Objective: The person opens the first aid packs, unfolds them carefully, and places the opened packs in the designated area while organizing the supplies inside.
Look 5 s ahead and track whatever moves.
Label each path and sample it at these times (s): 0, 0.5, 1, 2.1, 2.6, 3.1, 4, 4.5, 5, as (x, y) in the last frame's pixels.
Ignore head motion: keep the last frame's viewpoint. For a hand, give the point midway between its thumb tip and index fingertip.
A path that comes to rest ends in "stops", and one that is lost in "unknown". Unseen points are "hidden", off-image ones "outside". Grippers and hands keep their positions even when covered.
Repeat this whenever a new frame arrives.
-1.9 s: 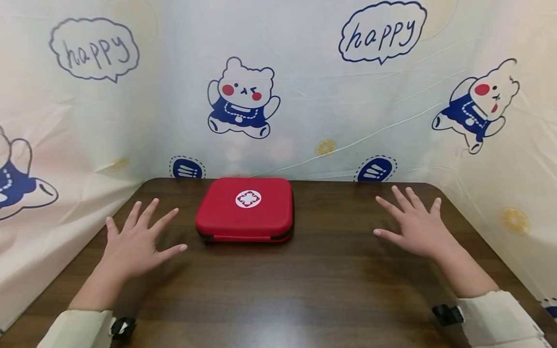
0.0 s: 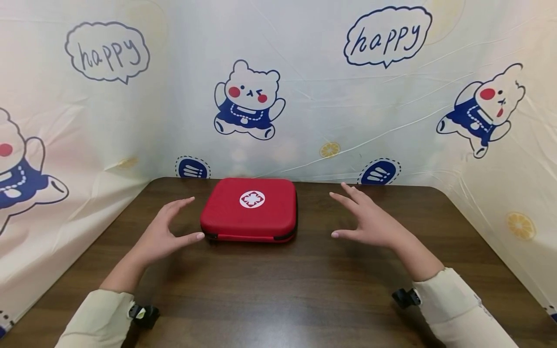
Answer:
left hand: (190, 216) (188, 214) (190, 225) (203, 237) (206, 234) (199, 235) (189, 221) (194, 227) (210, 239)
right hand: (324, 215) (308, 216) (289, 217) (277, 207) (274, 204) (274, 203) (273, 203) (278, 201) (291, 197)

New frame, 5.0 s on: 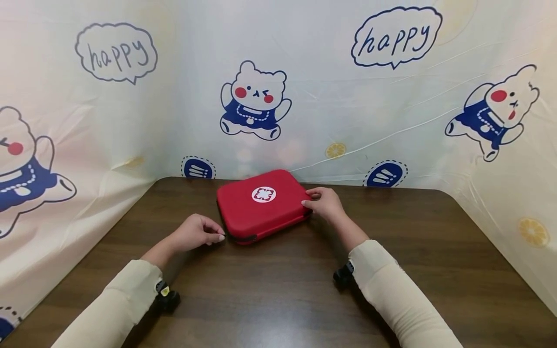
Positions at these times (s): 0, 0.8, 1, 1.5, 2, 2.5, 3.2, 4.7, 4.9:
red zippered first aid case: (264, 204) (266, 209) (266, 211) (266, 211) (265, 213) (266, 213) (262, 215) (271, 215) (273, 216)
left hand: (215, 239) (224, 248) (218, 243) (212, 235) (201, 227) (201, 218) (205, 216) (217, 239) (226, 245)
right hand: (296, 198) (294, 198) (294, 199) (294, 199) (294, 199) (294, 199) (291, 197) (293, 208) (293, 209)

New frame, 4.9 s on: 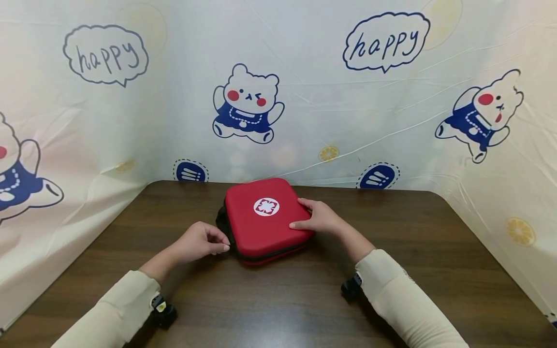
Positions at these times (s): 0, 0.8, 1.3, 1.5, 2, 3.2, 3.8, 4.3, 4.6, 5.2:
red zippered first aid case: (266, 218) (267, 219) (267, 221) (266, 222) (263, 226) (264, 221) (267, 224) (268, 224) (266, 226) (266, 230)
left hand: (219, 248) (214, 240) (208, 229) (203, 225) (199, 217) (199, 231) (203, 241) (200, 231) (203, 223) (208, 214)
right hand: (287, 212) (288, 212) (288, 213) (287, 214) (286, 214) (305, 208) (304, 209) (304, 209) (302, 209) (299, 207)

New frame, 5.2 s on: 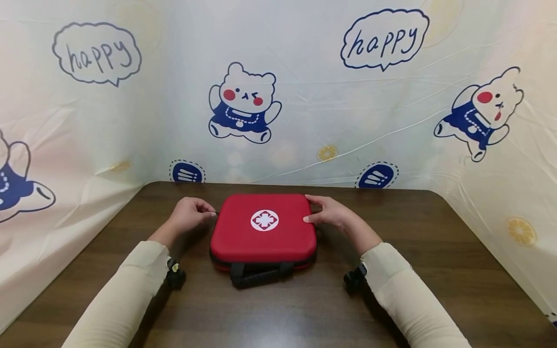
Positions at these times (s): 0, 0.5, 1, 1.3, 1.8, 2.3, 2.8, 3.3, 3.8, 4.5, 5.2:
red zippered first aid case: (264, 231) (266, 227) (264, 228) (265, 226) (267, 225) (272, 223) stops
left hand: (205, 216) (202, 217) (198, 222) (198, 228) (202, 235) (214, 246) (220, 254) (213, 249) (208, 242) (210, 229) (216, 237)
right hand: (297, 207) (299, 210) (300, 221) (302, 215) (306, 208) (310, 203) (305, 205) (304, 206) (304, 206) (304, 205) (302, 201)

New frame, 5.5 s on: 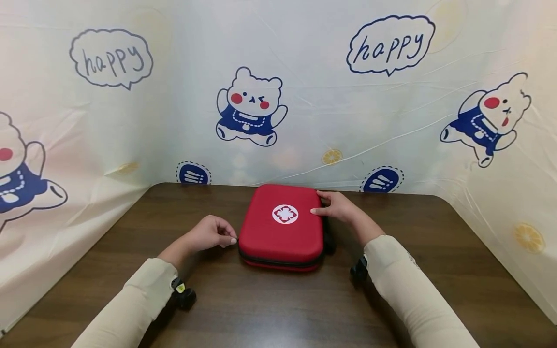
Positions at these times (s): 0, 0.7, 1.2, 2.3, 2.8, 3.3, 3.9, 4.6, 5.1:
left hand: (226, 241) (231, 244) (231, 234) (268, 246) (268, 244) (269, 243) (269, 241) (267, 233) (262, 229)
right hand: (306, 201) (313, 205) (321, 216) (323, 243) (322, 244) (320, 244) stops

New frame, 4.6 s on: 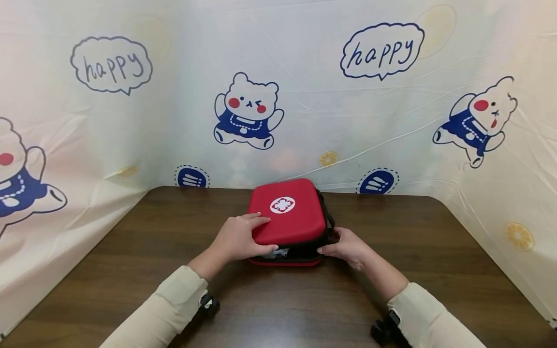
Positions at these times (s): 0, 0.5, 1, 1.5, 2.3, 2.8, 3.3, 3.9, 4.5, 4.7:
red zippered first aid case: (286, 221) (286, 219) (283, 218) (282, 219) (277, 220) (271, 221) (271, 225) (284, 229) (297, 230) (300, 230)
left hand: (264, 234) (259, 230) (251, 226) (245, 223) (225, 215) (209, 207) (193, 205) (199, 216) (206, 228) (208, 230)
right hand: (312, 243) (314, 245) (314, 245) (318, 246) (322, 247) (326, 248) (336, 241) (354, 239) (368, 238) (371, 238)

